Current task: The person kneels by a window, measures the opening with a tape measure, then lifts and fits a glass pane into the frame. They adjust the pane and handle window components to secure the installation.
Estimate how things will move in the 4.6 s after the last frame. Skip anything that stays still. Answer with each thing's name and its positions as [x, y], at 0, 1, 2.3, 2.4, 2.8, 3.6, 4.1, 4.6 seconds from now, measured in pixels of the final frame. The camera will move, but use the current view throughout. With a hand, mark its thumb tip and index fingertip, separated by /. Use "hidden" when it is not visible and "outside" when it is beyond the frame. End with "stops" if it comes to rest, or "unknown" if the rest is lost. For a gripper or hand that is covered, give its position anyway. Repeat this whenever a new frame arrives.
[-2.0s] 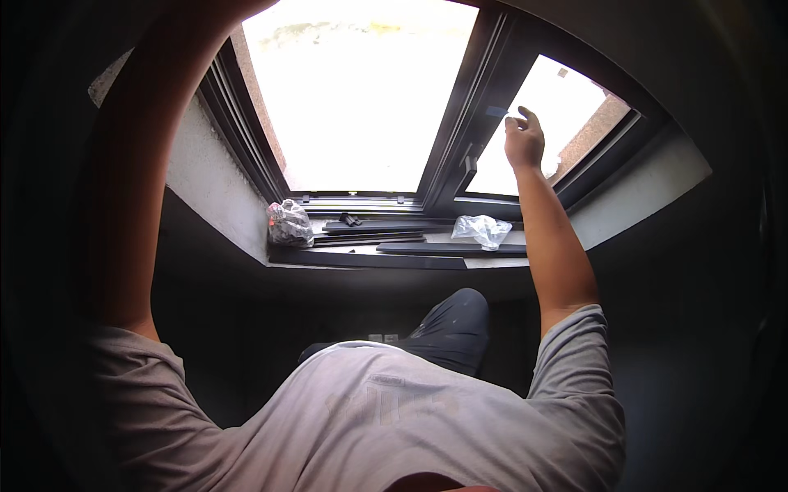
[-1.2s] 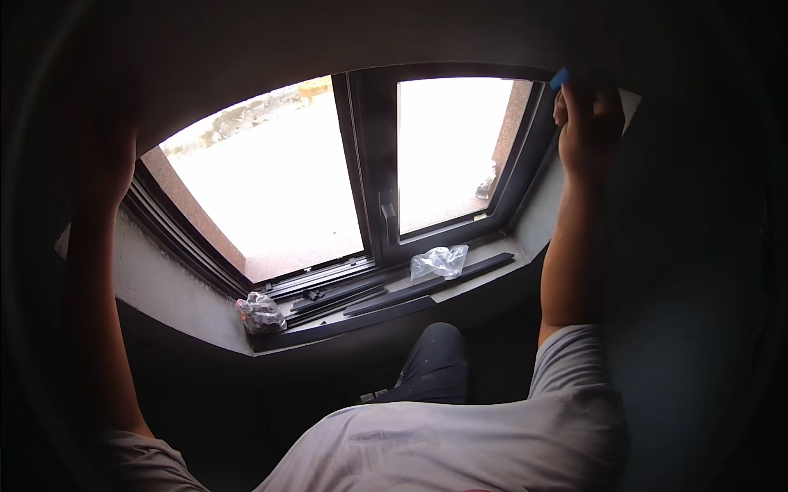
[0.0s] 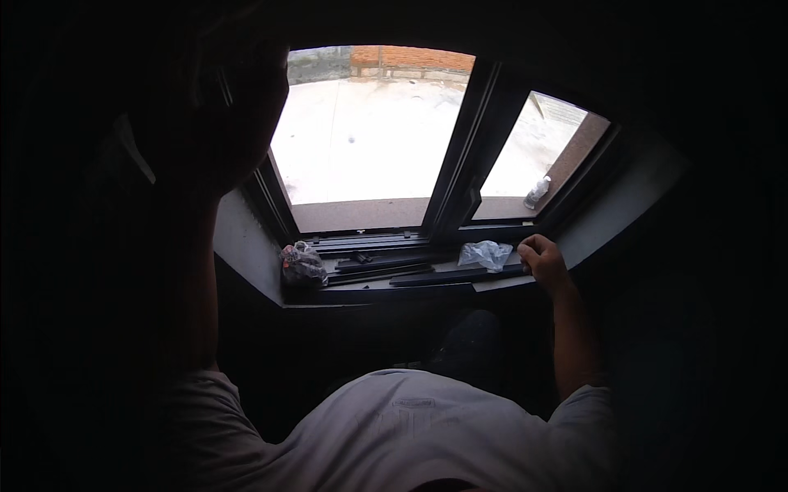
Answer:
clear bag of dark hardware: [303, 266] [303, 266] [303, 266] [303, 266] [303, 266] [316, 257] [500, 279] [540, 253]
left hand: [246, 71]/[228, 21] [204, 187]/[159, 189] [169, 166]/[101, 193] [172, 165]/[108, 187] [196, 155]/[121, 178] [178, 170]/[118, 201] [132, 178]/[97, 210] [116, 186]/[90, 214]
right hand: [520, 247]/[520, 251] [416, 333]/[421, 327] [436, 316]/[439, 315] [414, 306]/[418, 304] [326, 261]/[330, 256] [328, 259]/[335, 261] [508, 266]/[508, 273] [523, 265]/[523, 266]

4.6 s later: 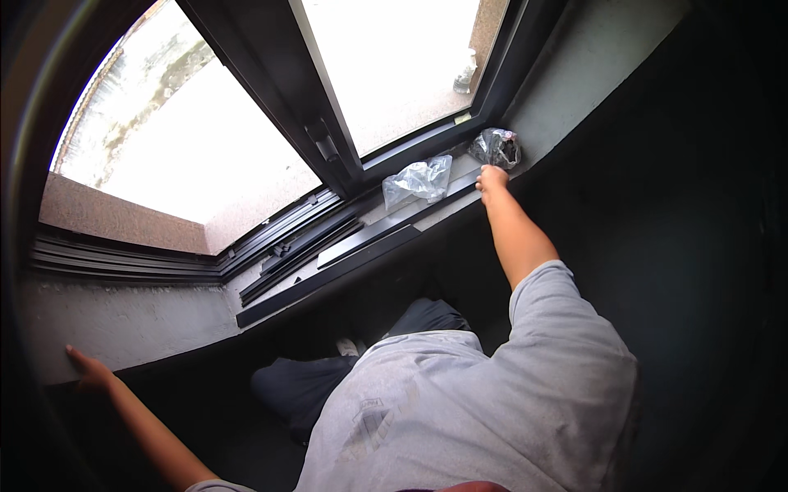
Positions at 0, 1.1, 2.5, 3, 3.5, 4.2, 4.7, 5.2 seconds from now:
left hand: [69, 348]/[74, 376] [67, 320]/[60, 363] [72, 315]/[60, 356] [71, 319]/[63, 345] [72, 322]/[63, 364] [72, 331]/[65, 356] [67, 336]/[65, 363] [73, 333]/[64, 372]
right hand: [478, 169]/[478, 170] [369, 299]/[372, 292] [342, 123]/[377, 132] [336, 128]/[374, 126] [337, 127]/[376, 123] [323, 138]/[351, 134] [316, 145]/[342, 151] [348, 147]/[358, 154]

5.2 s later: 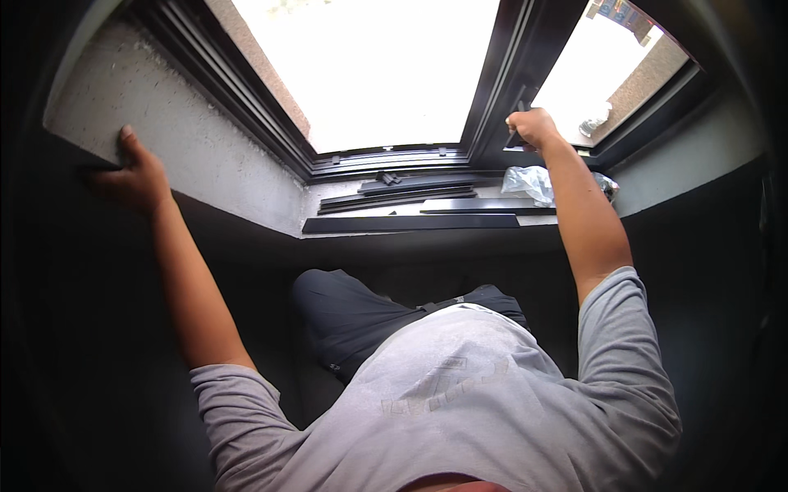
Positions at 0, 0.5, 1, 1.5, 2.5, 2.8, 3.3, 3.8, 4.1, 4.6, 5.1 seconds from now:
left hand: [135, 124]/[84, 165] [242, 182]/[205, 175] [385, 251]/[381, 257] [379, 240]/[376, 248] stops
right hand: [511, 122]/[513, 132] [516, 121]/[524, 131] [523, 120]/[533, 130] [524, 119]/[533, 128] [521, 122]/[529, 130] stops

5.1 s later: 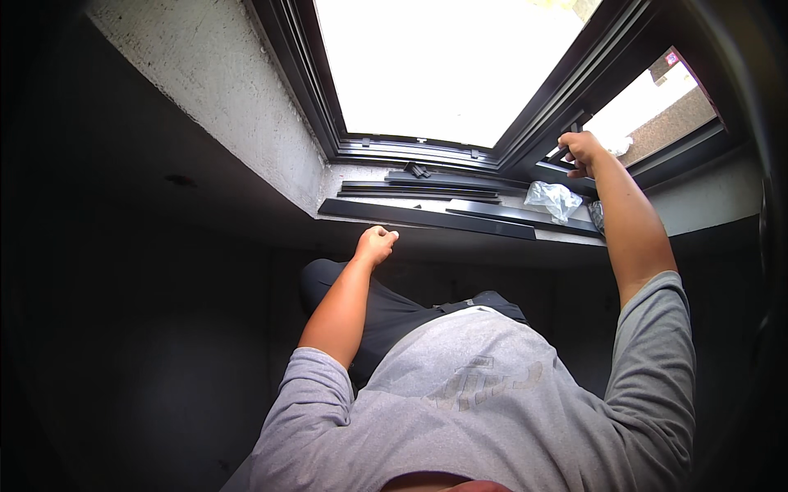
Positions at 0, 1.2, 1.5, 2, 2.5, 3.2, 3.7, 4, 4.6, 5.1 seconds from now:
left hand: [396, 233]/[390, 242] [395, 234]/[391, 245] [398, 237]/[390, 245] [398, 239]/[390, 246] [398, 238]/[389, 245] [395, 236]/[391, 244] [397, 235]/[392, 244] [467, 223]/[452, 243] unknown

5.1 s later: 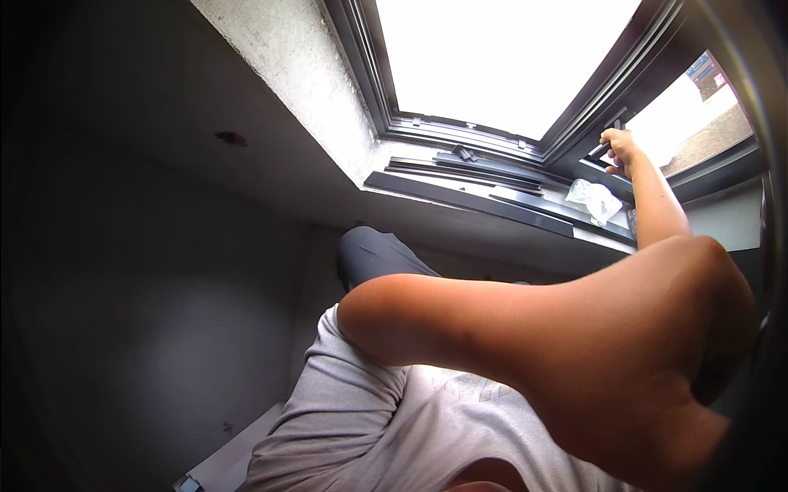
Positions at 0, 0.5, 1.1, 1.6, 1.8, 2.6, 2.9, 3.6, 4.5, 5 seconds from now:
right hand: [601, 136]/[600, 142] [603, 135]/[602, 141] [476, 278]/[477, 274] [521, 224]/[527, 211] [516, 222]/[521, 212] [515, 231]/[520, 223] stops

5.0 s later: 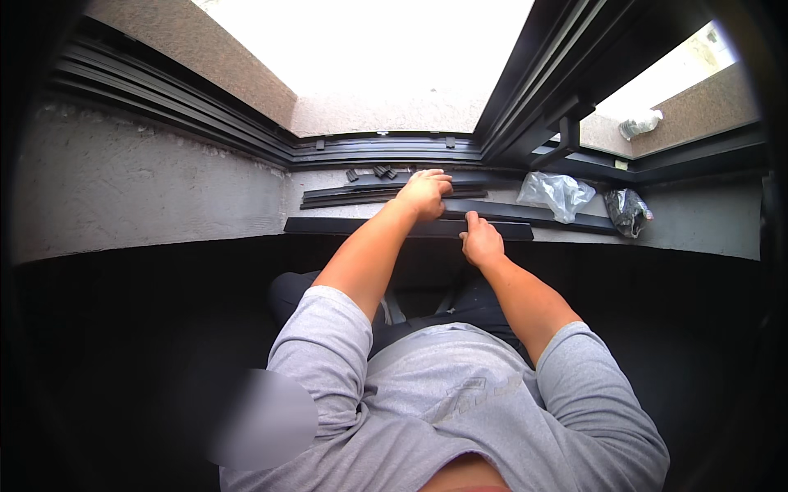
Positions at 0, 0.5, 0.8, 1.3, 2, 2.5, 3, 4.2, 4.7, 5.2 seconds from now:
left hand: [439, 199]/[445, 186] [418, 201]/[411, 190] [388, 277]/[382, 267] [369, 289]/[368, 289] [381, 308]/[363, 311] [369, 295]/[355, 298] [370, 295]/[357, 297] [380, 313]/[371, 308] [381, 304]/[374, 301] [384, 303]/[376, 300]
right hand: [463, 236]/[471, 222] [462, 235]/[470, 222] [463, 232]/[471, 221] [471, 253]/[478, 252] [492, 303]/[502, 304] [495, 307]/[497, 297] [518, 315]/[518, 314] unknown

